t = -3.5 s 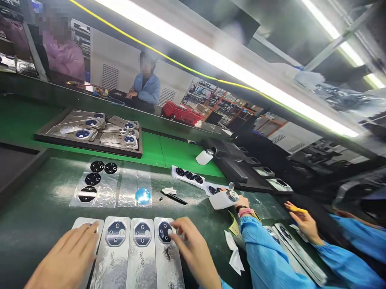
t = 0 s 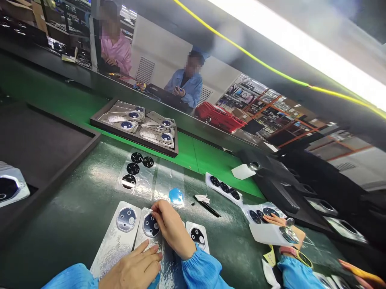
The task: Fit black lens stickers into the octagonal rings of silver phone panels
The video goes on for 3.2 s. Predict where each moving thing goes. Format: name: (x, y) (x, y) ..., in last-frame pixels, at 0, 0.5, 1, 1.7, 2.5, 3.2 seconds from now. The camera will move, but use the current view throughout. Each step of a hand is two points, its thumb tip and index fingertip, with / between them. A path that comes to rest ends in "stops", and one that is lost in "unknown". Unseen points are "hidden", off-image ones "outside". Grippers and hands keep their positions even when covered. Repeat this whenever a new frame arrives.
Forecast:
blue protective film: (151, 224) (152, 224) (151, 224) (151, 223) (145, 219) (116, 253)
left hand: (155, 273)/(165, 268) (153, 271)/(167, 264) (153, 272)/(166, 266) (149, 267)/(167, 266) (149, 268)/(170, 263) (126, 251)/(131, 258)
right hand: (156, 211)/(153, 213) (167, 261)/(162, 261) (155, 218)/(154, 216) (154, 221)/(155, 216) (149, 205)/(152, 212) (135, 221)/(134, 218)

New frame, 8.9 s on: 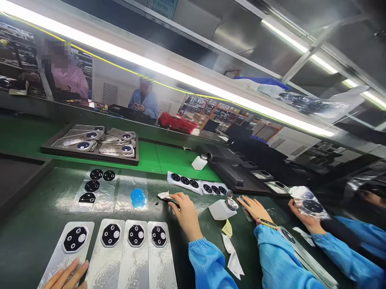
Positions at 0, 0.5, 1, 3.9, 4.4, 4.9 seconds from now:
white cleaning wipe: (163, 196) (167, 193) (156, 223) hidden hidden (134, 284)
black tweezers: (173, 201) (170, 196) (170, 228) hidden hidden (163, 275)
right hand: (172, 201)/(168, 198) (173, 198)/(167, 192) (172, 227)/(165, 224) unknown

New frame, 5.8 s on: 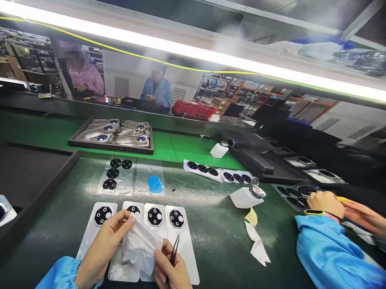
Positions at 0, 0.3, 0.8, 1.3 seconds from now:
black tweezers: (174, 250) (176, 251) (183, 258) (184, 251)
left hand: (138, 217)/(136, 226) (136, 218)/(135, 226) (134, 236)/(133, 246) (132, 223)/(135, 228)
right hand: (156, 248)/(151, 246) (161, 244)/(153, 245) (160, 251)/(157, 257) (164, 245)/(160, 249)

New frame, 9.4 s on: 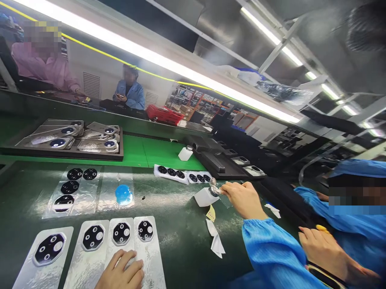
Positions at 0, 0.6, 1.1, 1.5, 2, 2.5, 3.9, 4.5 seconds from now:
white cleaning wipe: (220, 190) (158, 236) (155, 233) stops
left hand: (138, 268)/(143, 277) (142, 270)/(148, 260) (145, 271)/(149, 261) (145, 274)/(149, 262) (144, 274)/(148, 263) (143, 275)/(148, 263) (144, 270)/(148, 262) (145, 270)/(149, 261)
right hand: (222, 187)/(224, 195) (159, 239)/(156, 243) (157, 238)/(152, 236) stops

